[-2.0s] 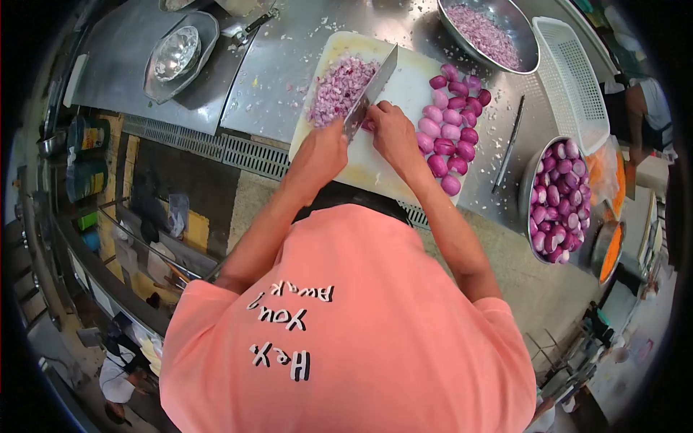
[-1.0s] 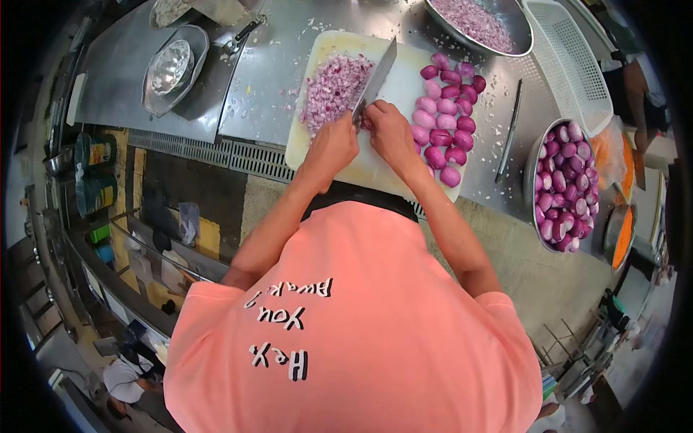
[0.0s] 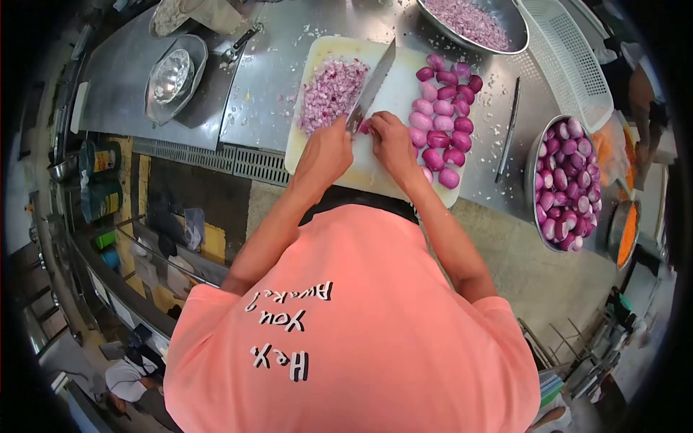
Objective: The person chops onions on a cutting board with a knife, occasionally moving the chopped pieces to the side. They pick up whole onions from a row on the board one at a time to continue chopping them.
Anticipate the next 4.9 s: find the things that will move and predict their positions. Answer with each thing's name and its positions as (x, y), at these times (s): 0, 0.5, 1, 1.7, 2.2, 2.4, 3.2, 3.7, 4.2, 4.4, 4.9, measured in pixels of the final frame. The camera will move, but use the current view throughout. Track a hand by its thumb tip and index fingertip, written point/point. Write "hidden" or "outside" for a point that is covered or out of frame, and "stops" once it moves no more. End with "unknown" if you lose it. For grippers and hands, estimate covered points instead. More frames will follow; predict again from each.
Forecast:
steel cleaver knife: (371, 86) (376, 87) (382, 84) (370, 87) (378, 88) (382, 88) (342, 92) (355, 99) (357, 100) (363, 93) (368, 97)
peeled red onion: (414, 153) (414, 153) (414, 153) (414, 153) (414, 153) (414, 153) (392, 149) (357, 132) stops
left hand: (347, 133)/(344, 132) (348, 130)/(344, 129) (353, 135)/(350, 131) (344, 134)/(340, 132) (356, 132)/(352, 128) (358, 134)/(354, 131) (324, 138)/(318, 138) (331, 147)/(327, 144) (334, 148)/(329, 144) (344, 140)/(338, 139) (348, 142)/(343, 139)
right hand: (377, 128)/(371, 123) (374, 123)/(369, 118) (375, 128)/(370, 124) (374, 127)/(369, 123) (378, 127)/(373, 121) (380, 128)/(375, 123) (401, 157)/(402, 147) (369, 133)/(361, 125) (370, 133)/(364, 125) stops

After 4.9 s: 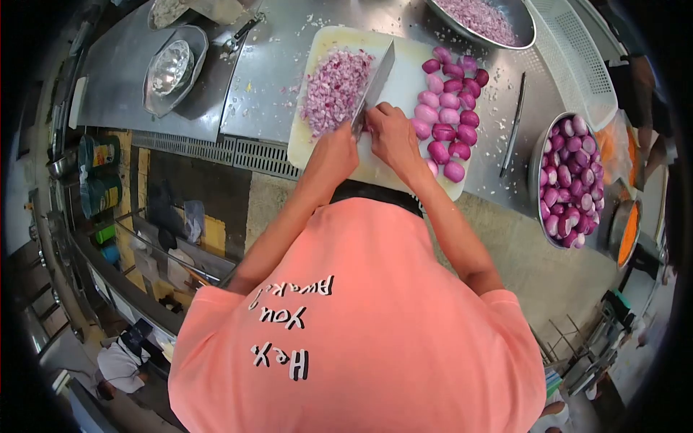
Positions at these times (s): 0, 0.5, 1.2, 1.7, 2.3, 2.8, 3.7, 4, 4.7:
steel cleaver knife: (374, 88) (375, 87) (372, 82) (377, 83) (384, 87) (382, 88) (376, 86) (382, 85) (389, 86)

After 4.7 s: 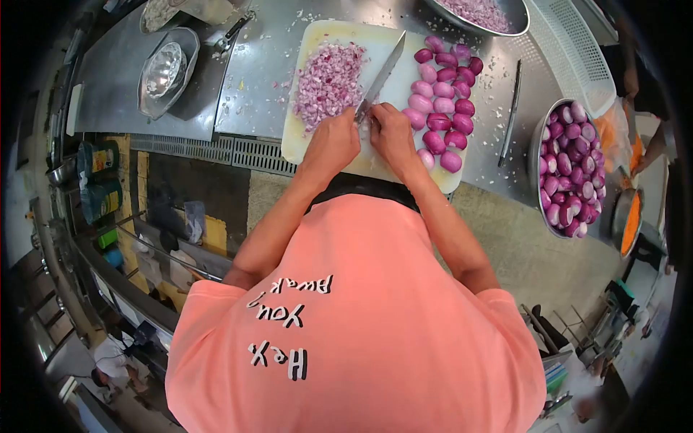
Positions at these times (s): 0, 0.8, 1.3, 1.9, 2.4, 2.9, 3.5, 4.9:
steel cleaver knife: (380, 77) (383, 75) (344, 74) (353, 83) (355, 83) (360, 81) (363, 79) (387, 86)
peeled pink onion: (415, 118) (411, 117) (409, 116) (357, 113) (361, 113) (365, 115) (370, 115) (372, 117)
left hand: (354, 120)/(351, 119) (361, 119)/(356, 118) (329, 127)/(323, 125) (335, 128)/(330, 126) (336, 132)/(332, 129) (339, 130)/(334, 125) (337, 133)/(333, 129) (348, 137)/(346, 130)
right hand: (378, 119)/(373, 112) (395, 117)/(393, 111) (418, 123)/(417, 111) (370, 112)/(363, 105) (371, 112)/(363, 103) (374, 112)/(367, 106) (380, 114)/(374, 108) (380, 118)/(380, 114)

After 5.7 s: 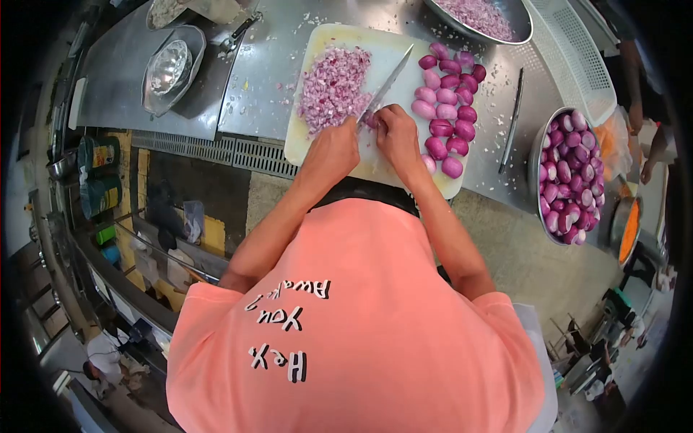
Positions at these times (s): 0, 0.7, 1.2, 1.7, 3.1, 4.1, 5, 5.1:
steel cleaver knife: (386, 84) (386, 87) (377, 84) (386, 84) (392, 78) (347, 85) (367, 86) (372, 83)
peeled pale pink onion: (429, 163) (429, 163) (429, 163) (429, 163) hidden (369, 124) stops
left hand: (351, 131)/(349, 123) (358, 133)/(355, 131) (347, 134)/(342, 129) (358, 132)/(353, 129) (366, 126)/(359, 127) (320, 137)/(315, 135) (345, 130)/(339, 129) (348, 129)/(342, 128)
right hand: (383, 118)/(379, 113) (384, 119)/(381, 115) (379, 122)/(377, 117) (381, 124)/(380, 119) (403, 125)/(401, 122) (381, 126)/(376, 119) (377, 119)/(371, 112) (376, 119)/(371, 111)

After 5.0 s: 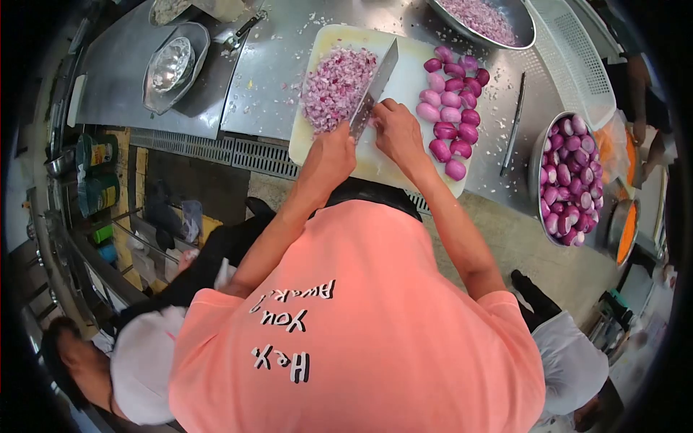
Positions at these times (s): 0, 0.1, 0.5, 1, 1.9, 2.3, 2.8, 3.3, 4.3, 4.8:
steel cleaver knife: (375, 88) (379, 85) (379, 86) (387, 84) (381, 82) (395, 83) (382, 85) (390, 88) (364, 94) (374, 89)
peeled pink onion: (428, 111) (428, 111) (428, 111) (428, 111) (428, 111) (428, 111) (428, 111) (428, 111) (424, 111) (375, 118)
left hand: (352, 131)/(345, 130) (354, 130)/(349, 130) (354, 133)/(350, 129) (362, 129)/(355, 126) (354, 132)/(349, 130) (362, 134)/(360, 132) (357, 131)/(352, 127) (365, 134)/(359, 133) (336, 137)/(333, 132) (349, 137)/(344, 134)
right hand: (382, 120)/(377, 113) (382, 120)/(377, 112) (384, 121)/(381, 113) (385, 121)/(384, 116) (387, 122)/(384, 118) (387, 121)/(384, 118) (388, 124)/(385, 120) (388, 124)/(386, 121) (435, 115)/(432, 104) (387, 118)/(379, 108)

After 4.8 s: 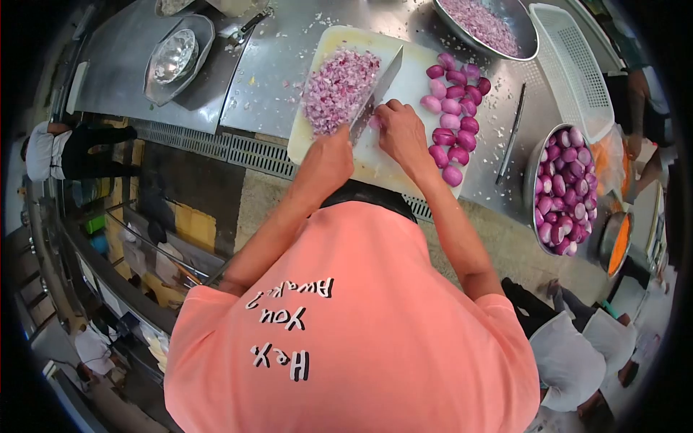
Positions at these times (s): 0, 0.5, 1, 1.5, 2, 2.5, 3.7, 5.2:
steel cleaver knife: (377, 92) (380, 94) (387, 92) (395, 91) (399, 93) (393, 91) (406, 91) (406, 94)
peeled pink onion: (376, 121) (379, 122) (381, 122) (381, 122) (385, 123) (386, 120) stops
left hand: (349, 138)/(345, 136) (352, 140)/(349, 136) (359, 135)/(353, 132) (367, 136)/(361, 131) (369, 138)/(365, 134) (362, 140)/(356, 135) (376, 133)/(372, 128) (375, 137)/(370, 135)
right hand: (388, 121)/(380, 111) (390, 124)/(384, 114) (393, 125)/(387, 115) (391, 126)/(388, 118) (393, 125)/(392, 120) (398, 127)/(395, 120) stops

